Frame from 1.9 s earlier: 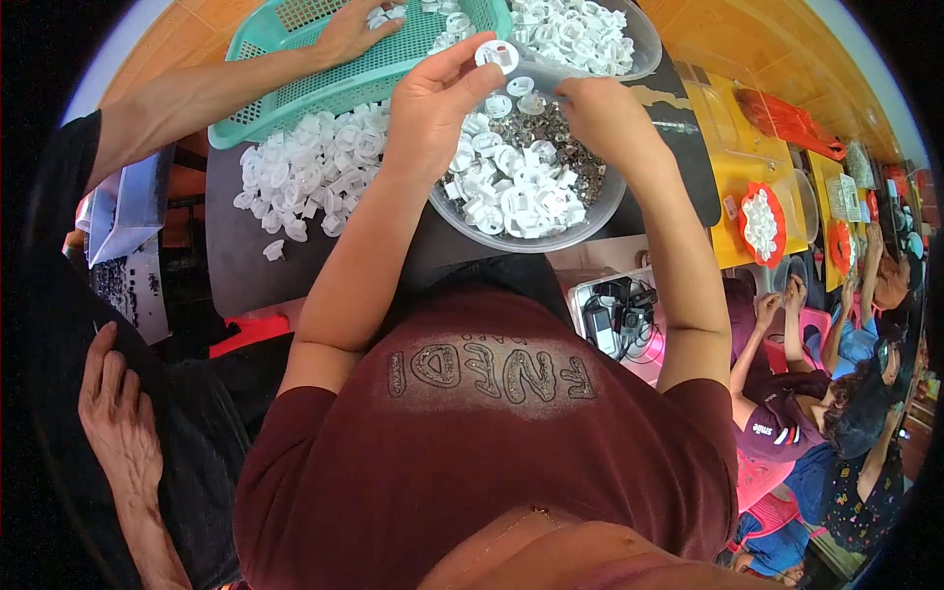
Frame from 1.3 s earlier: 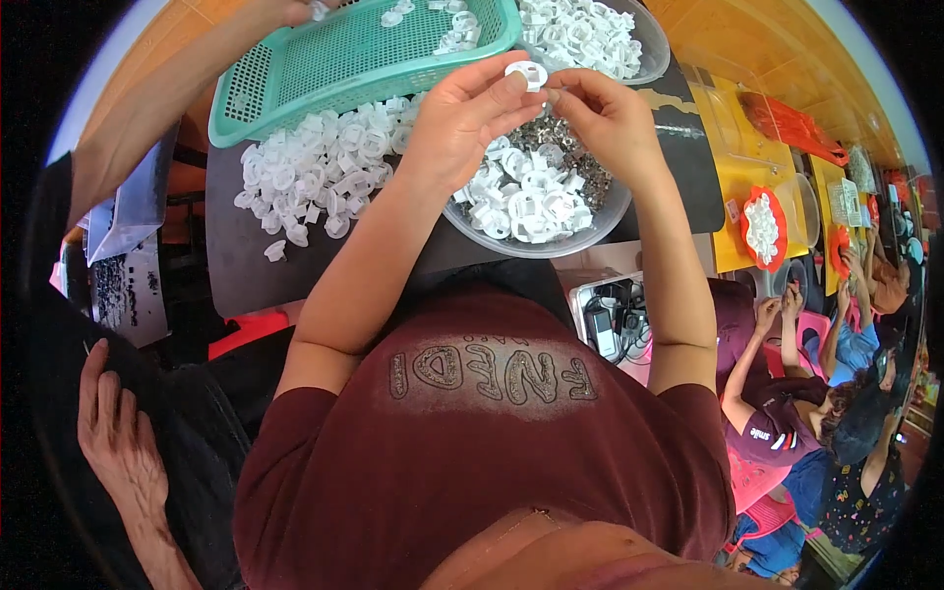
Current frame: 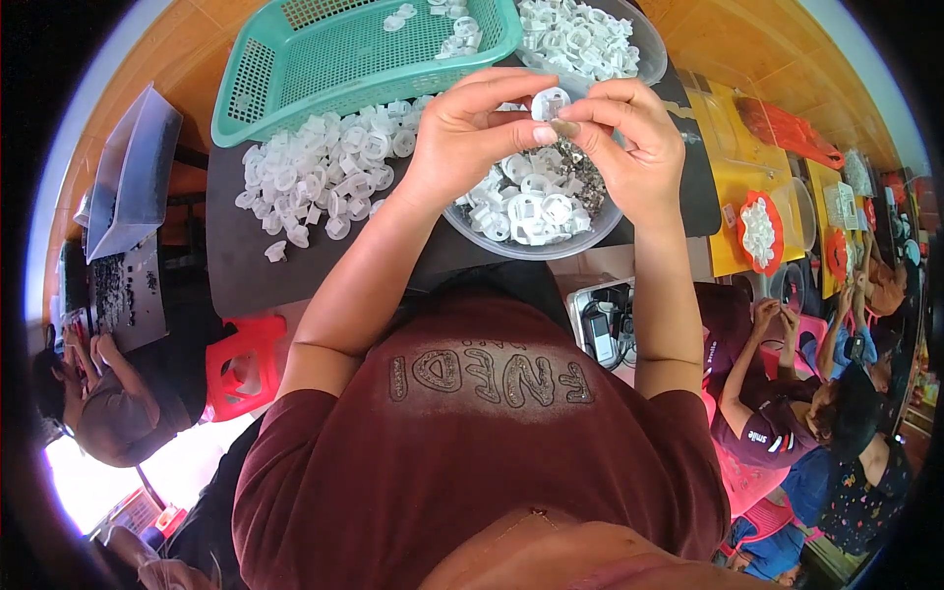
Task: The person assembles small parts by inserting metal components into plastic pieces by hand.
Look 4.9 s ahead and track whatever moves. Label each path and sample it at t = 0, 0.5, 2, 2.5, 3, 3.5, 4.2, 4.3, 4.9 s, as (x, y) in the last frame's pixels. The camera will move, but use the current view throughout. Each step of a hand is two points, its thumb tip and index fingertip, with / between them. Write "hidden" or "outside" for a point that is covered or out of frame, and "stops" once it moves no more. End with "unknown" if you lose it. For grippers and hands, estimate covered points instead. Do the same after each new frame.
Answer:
white round plastic piece: (523, 95) (523, 95) (523, 95) (534, 98) (542, 97) (532, 77) (525, 78) (527, 79) (540, 87)
small metal clip: hidden hidden hidden hidden hidden (589, 85) (527, 101) (529, 100) (574, 92)
left hand: (548, 135)/(550, 80) (549, 138)/(553, 88) (475, 54)/(487, 34) (513, 86)/(514, 68) (541, 108)/(539, 77) (529, 96)/(526, 57) (512, 81)/(523, 65) (512, 82)/(523, 66) (522, 89)/(537, 66)
right hand: (569, 128)/(567, 112) (562, 133)/(562, 118) (591, 41)/(598, 25) (540, 107)/(542, 105) (557, 110)/(549, 85) (594, 90)/(590, 85) (539, 110)/(539, 97) (537, 109)/(539, 97) (587, 103)/(586, 80)

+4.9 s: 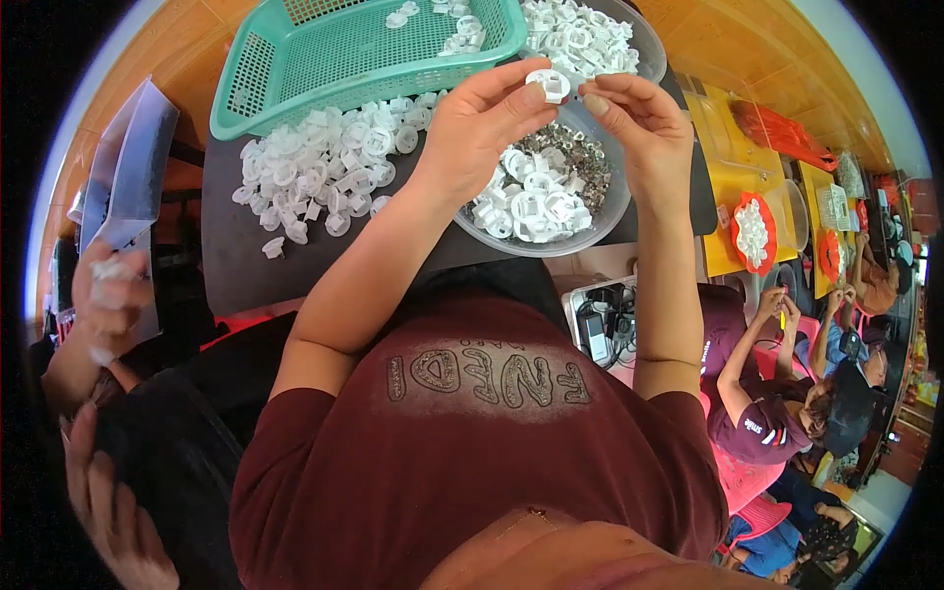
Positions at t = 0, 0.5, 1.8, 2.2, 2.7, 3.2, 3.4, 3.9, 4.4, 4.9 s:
white round plastic piece: (547, 86) (556, 94) (570, 116) (563, 117) (564, 109) (564, 108) (564, 109) (569, 119) stops
small metal clip: (581, 91) (592, 93) (578, 118) (572, 114) (574, 119) (593, 107) (566, 122) (575, 127) (569, 118) hidden
left hand: (531, 87)/(544, 66) (544, 104)/(552, 73) (561, 144)/(564, 92) (558, 146)/(561, 94) (556, 138)/(561, 85) (559, 135)/(563, 83) (557, 138)/(564, 86) (562, 149)/(572, 97) (562, 147)/(571, 97) (555, 145)/(568, 104)
right hand: (593, 103)/(593, 81) (597, 107)/(601, 97) (581, 129)/(589, 114) (576, 129)/(582, 111) (588, 133)/(587, 112) (593, 119)/(599, 116) (572, 134)/(577, 122) (578, 143)/(585, 127) (571, 136)/(580, 122) (574, 124)/(575, 108)

